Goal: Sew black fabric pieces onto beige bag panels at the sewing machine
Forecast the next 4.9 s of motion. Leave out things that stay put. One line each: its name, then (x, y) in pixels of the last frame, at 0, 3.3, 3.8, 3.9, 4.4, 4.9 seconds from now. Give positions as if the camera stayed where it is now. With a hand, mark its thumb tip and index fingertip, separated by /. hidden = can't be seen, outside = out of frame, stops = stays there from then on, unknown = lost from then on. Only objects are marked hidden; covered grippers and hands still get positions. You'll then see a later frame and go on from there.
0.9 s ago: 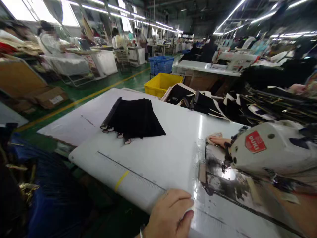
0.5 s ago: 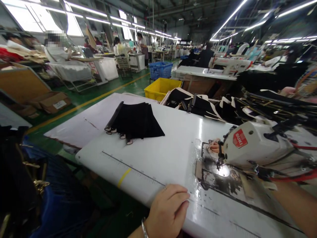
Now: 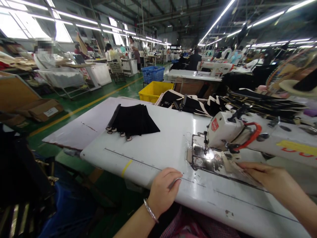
stack of beige bag panels: hidden hidden hidden hidden (301, 194) (251, 213)

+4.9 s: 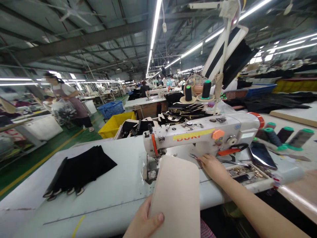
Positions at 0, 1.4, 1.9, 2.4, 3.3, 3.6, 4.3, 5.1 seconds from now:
stack of beige bag panels: (177, 198) (190, 157) stops
single beige bag panel: hidden hidden (188, 154) (172, 213) (168, 208) stops
pink pen: (199, 161) (232, 170) stops
right hand: (197, 162)/(198, 160) (192, 169)/(192, 156) (199, 169)/(191, 163) (189, 220)/(187, 199) (175, 193)/(175, 182) (175, 192)/(174, 181) stops

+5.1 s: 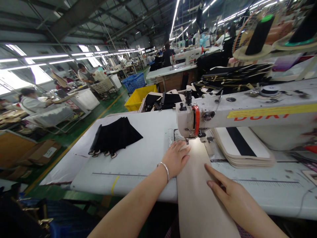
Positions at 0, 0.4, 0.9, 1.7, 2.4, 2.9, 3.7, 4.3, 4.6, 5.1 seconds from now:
single beige bag panel: (201, 195) (200, 195) (200, 193) (196, 181) (199, 190) (197, 180) (196, 179) (201, 192) (206, 195) (209, 194)
black fabric piece with zipper: (115, 136) (115, 136) (115, 136) (115, 136) (115, 136) (115, 136) (114, 136) (164, 190) (170, 197) (179, 195)
left hand: (189, 156)/(191, 149) (189, 157)/(191, 149) (189, 157)/(191, 149) (185, 155)/(190, 148) (187, 166)/(191, 156) (166, 154)/(169, 151) (120, 142)/(120, 140) (170, 165)/(173, 163) (170, 148)/(168, 148) (185, 149)/(186, 147)
right hand: (211, 180)/(208, 165) (213, 181)/(208, 165) (213, 183)/(209, 166) (222, 196)/(211, 180) (207, 183)/(199, 173) (210, 186)/(199, 173) (201, 174)/(195, 161) (196, 169)/(190, 158) (198, 167)/(192, 156) (195, 169)/(190, 155)

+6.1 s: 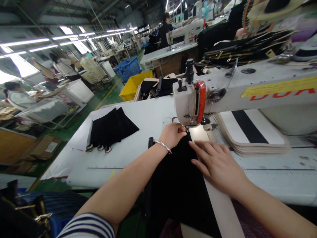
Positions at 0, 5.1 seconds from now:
single beige bag panel: (214, 190) (205, 167)
black fabric piece with zipper: (179, 187) (172, 163)
left hand: (185, 134)/(184, 134) (184, 151)/(192, 141)

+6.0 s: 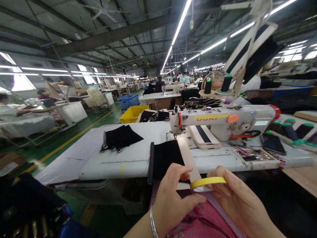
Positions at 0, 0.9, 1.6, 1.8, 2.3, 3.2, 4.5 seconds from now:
roll of yellow tape: (209, 184) (183, 181) (135, 172) (132, 174) (158, 176) (201, 164) (214, 158)
left hand: (206, 200)/(194, 174) (145, 187)/(145, 175) (139, 177)/(142, 175) (136, 180)/(138, 175) (163, 188)/(159, 184) (191, 178)/(193, 179) (183, 174)/(185, 177)
right hand: (228, 174)/(228, 191) (201, 169)/(200, 181) (156, 172)/(152, 182) (155, 175)/(152, 184) (175, 193)/(170, 190) (205, 188)/(197, 177) (211, 170)/(213, 175)

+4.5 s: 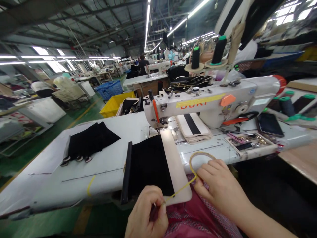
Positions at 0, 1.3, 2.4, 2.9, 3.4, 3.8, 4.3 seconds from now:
roll of yellow tape: (203, 167) (200, 146) (210, 150) (244, 132) hidden hidden hidden
short strip of yellow tape: (179, 190) (180, 159) (173, 159) (160, 157) (166, 149) (165, 149) (161, 145)
metal scissors: (228, 132) (230, 132) (203, 156) (235, 141) hidden hidden hidden
left hand: (159, 202)/(161, 208) (170, 164)/(169, 165) (165, 163)/(166, 165) (151, 161)/(149, 164) (160, 152)/(159, 153) (160, 149)/(159, 150) (158, 147)/(156, 148)
right hand: (200, 178)/(202, 185) (231, 134)/(235, 135) (205, 158)/(205, 156) (234, 147)/(233, 139) (196, 150)/(190, 143) (174, 147)/(174, 146) (175, 144)/(176, 145)

